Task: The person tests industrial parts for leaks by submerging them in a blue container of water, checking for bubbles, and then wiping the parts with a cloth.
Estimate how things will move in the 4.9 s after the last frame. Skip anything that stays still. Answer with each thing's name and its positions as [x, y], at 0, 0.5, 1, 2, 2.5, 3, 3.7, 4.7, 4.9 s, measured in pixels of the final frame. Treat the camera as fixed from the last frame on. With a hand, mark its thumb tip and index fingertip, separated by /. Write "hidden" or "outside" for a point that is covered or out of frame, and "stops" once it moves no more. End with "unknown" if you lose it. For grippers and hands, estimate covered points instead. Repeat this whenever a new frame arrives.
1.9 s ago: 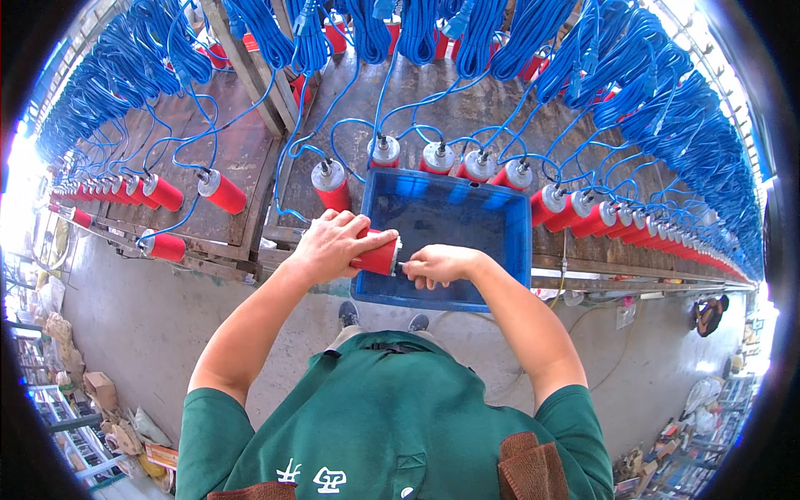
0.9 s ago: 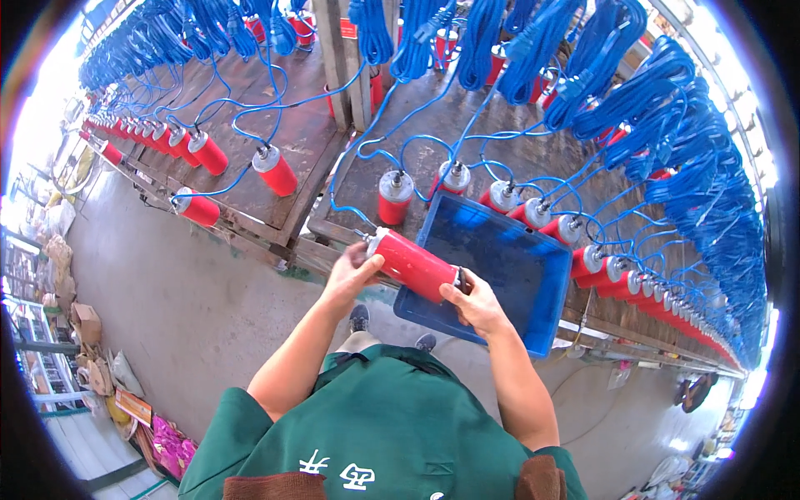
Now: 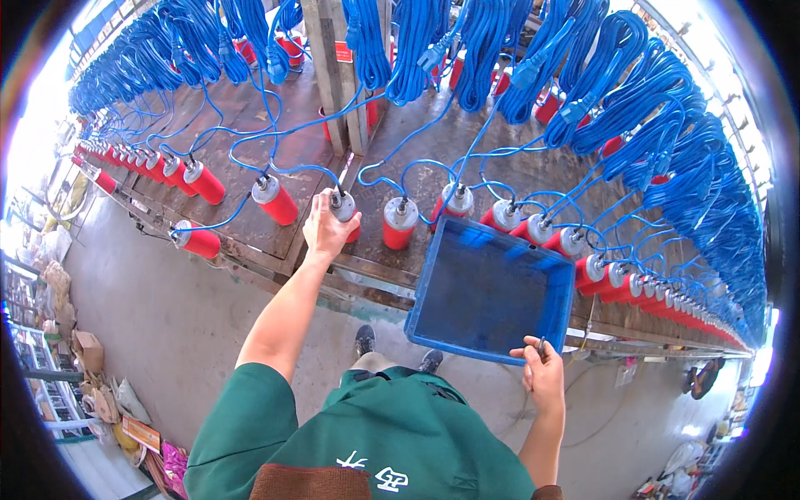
red cylindrical motor with blue cable: [400, 221] [400, 221] [402, 217] [409, 290] [413, 288] stops
metal T-handle air fitting: [542, 349] [539, 354] [530, 369] [498, 345] [485, 306] [479, 296] stops
left hand: [359, 214]/[334, 190] [361, 213]/[329, 189] [417, 231]/[392, 190] [379, 263]/[373, 257] [379, 257]/[391, 263] [379, 257]/[391, 262] [387, 258]/[393, 258] stops
right hand: [530, 346]/[527, 340] [530, 352]/[527, 349] [531, 374]/[528, 368] [514, 354]/[510, 338] [503, 309]/[502, 313] [495, 298]/[493, 304] [507, 293]/[497, 318] [504, 305]/[497, 315] [490, 311]/[496, 291]

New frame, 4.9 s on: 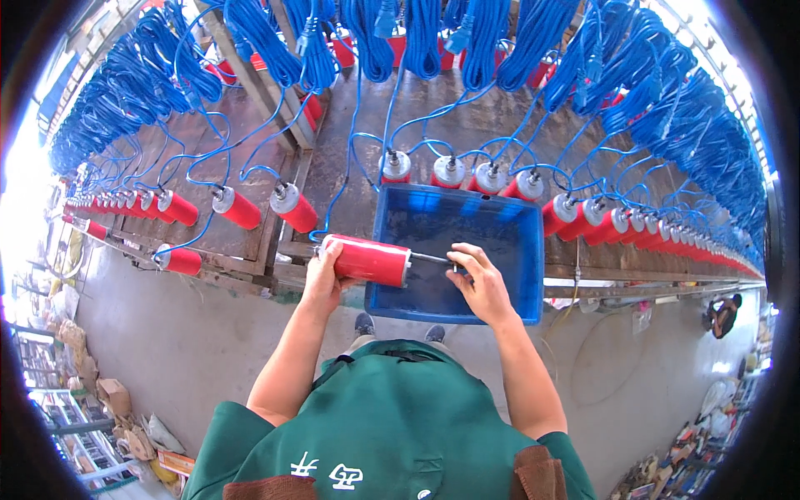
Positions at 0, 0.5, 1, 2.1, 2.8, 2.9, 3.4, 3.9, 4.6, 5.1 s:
air hose with metal nozzle: [578, 272] [578, 272] [578, 272] [578, 272] [578, 272] [578, 272] [578, 272] [577, 259] [548, 304] [476, 290]
right hand: [451, 272]/[452, 251] [452, 259]/[452, 267] [455, 261]/[453, 249] [457, 255]/[449, 256] [451, 277]/[455, 250] [450, 271]/[453, 251] [560, 247]/[564, 244] [575, 268]/[581, 266] [540, 273]/[539, 263] [479, 251]/[467, 254]

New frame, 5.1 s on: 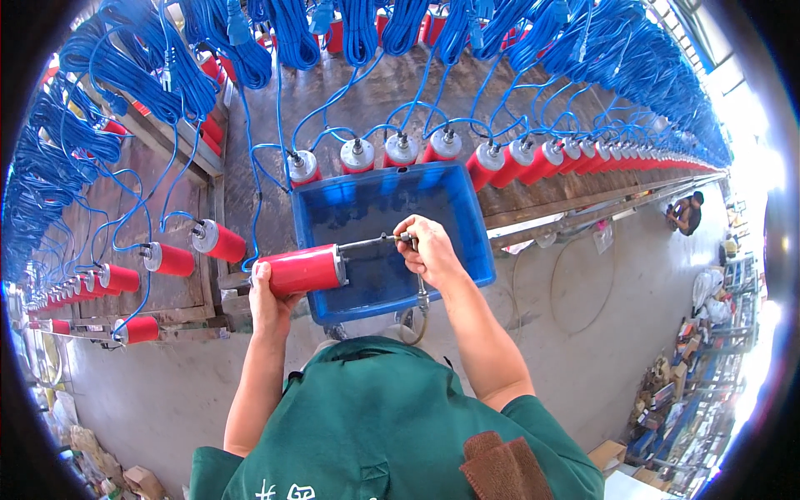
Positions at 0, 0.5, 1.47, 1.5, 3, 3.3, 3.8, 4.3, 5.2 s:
red cylindrical motor with blue cable: [301, 270] [299, 270] [380, 238] [380, 238] [381, 247] [381, 247] [381, 247] [381, 247] hidden
metal T-handle air fitting: [369, 242] [366, 242] [427, 231] [428, 232] [431, 240] [431, 240] [431, 240] hidden hidden
air hose with metal nozzle: [418, 269] [414, 270] [549, 242] [549, 243] [529, 216] [529, 216] [529, 216] hidden hidden
left hand: [263, 262]/[277, 259] [262, 261]/[275, 259] [362, 221]/[344, 224] [360, 222]/[344, 225] [355, 275]/[354, 249] [343, 265]/[355, 248] [361, 264]/[357, 249] [371, 267]/[358, 243] [161, 396]/[154, 391]
right hand: [410, 228]/[399, 234] [405, 223]/[395, 232] [543, 257]/[543, 255] [543, 258]/[543, 255] [464, 254]/[466, 232] [464, 254]/[464, 236] [467, 256]/[467, 239] [484, 230]/[481, 212] [79, 334]/[62, 327]

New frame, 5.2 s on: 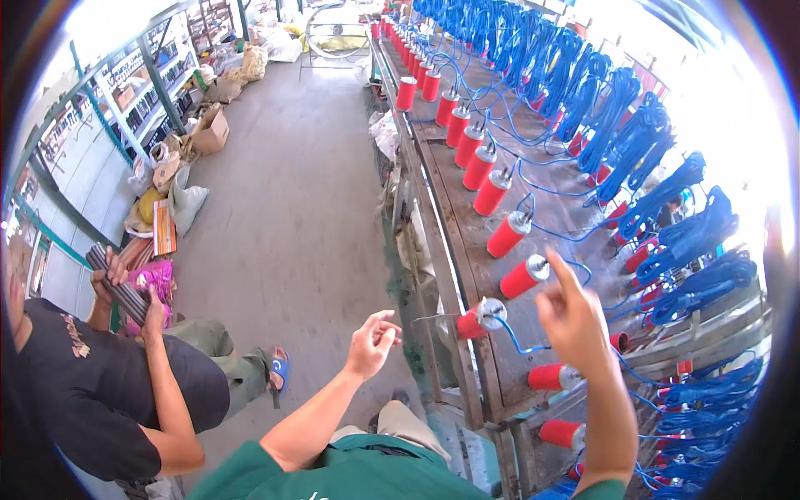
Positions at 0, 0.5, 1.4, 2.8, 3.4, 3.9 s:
left hand: [392, 330]/[393, 314] [259, 362]/[258, 360] [269, 155]/[268, 156] [271, 243]/[269, 251] [270, 210]/[271, 215] [320, 168]/[322, 172]
right hand: [547, 302]/[552, 251] [420, 105]/[421, 88] [418, 99]/[418, 91] [411, 96]/[411, 89] [395, 155]/[400, 160] [296, 323]/[293, 326]

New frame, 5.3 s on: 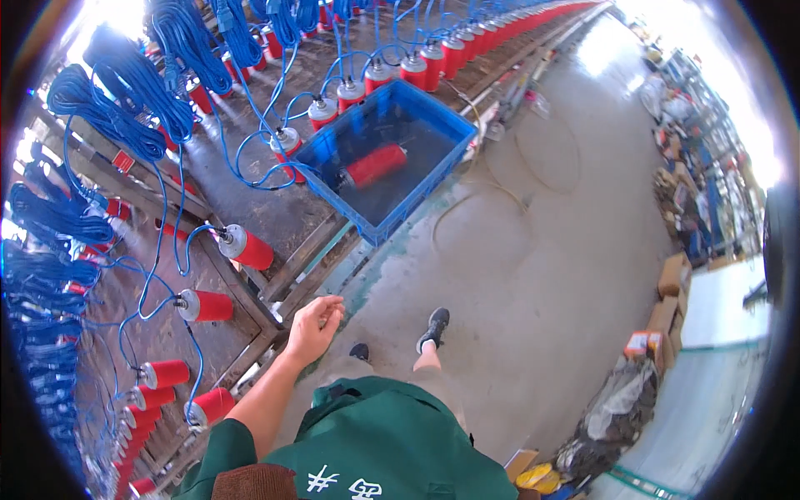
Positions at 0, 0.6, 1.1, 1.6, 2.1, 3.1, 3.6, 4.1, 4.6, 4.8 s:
red cylindrical motor with blue cable: [375, 166] [375, 166] [375, 166] [375, 166] [375, 166] [369, 182] [370, 179] [376, 183] stops
left hand: [338, 312]/[340, 301] [356, 270]/[355, 261] [352, 229]/[351, 220] [367, 220]/[362, 209] [383, 214]/[379, 202] [389, 216]/[381, 202] stops
right hand: [462, 441]/[461, 443] [559, 277]/[555, 278] [544, 283]/[542, 287] [525, 208]/[522, 211] [543, 230]/[541, 233] [388, 194]/[361, 171] [389, 190]/[361, 170] [397, 193]/[368, 175] stops

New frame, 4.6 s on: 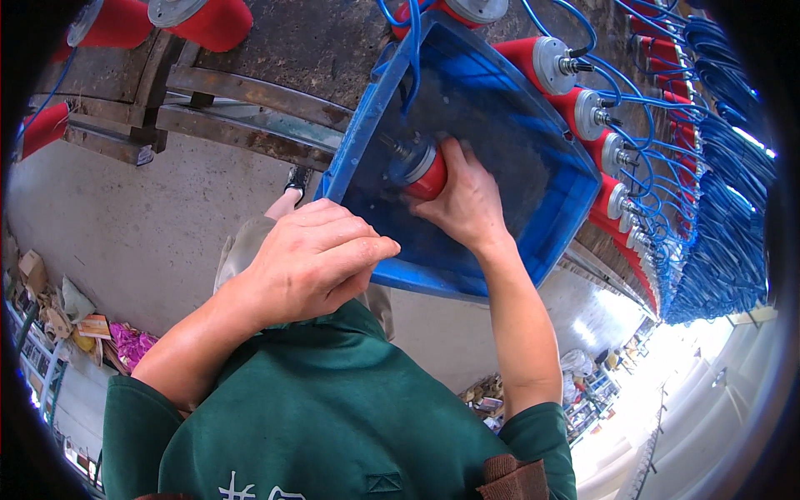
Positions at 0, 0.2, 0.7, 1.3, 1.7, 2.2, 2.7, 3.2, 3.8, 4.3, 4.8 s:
red cylindrical motor with blue cable: [424, 171] [423, 172] [432, 173] [452, 209] [445, 209] [436, 220] [430, 225] [442, 227] [438, 222] [420, 170] [424, 169]
left hand: [364, 257]/[392, 250] [365, 258]/[392, 250] [378, 206]/[395, 163] [407, 197]/[409, 185] [416, 187]/[381, 181] [402, 195]/[373, 197] [372, 215]/[375, 200] [381, 185]/[350, 225] [394, 174]/[355, 232] [234, 149]/[245, 192] [252, 174]/[255, 206]
right hand: [417, 201]/[439, 139] [417, 201]/[439, 139] [421, 201]/[444, 137] [423, 237]/[451, 163] [422, 230]/[455, 166] [414, 243]/[445, 175] [415, 243]/[439, 180] [421, 244]/[447, 181] [421, 240]/[443, 177] [415, 195]/[432, 137] [418, 196]/[439, 135]

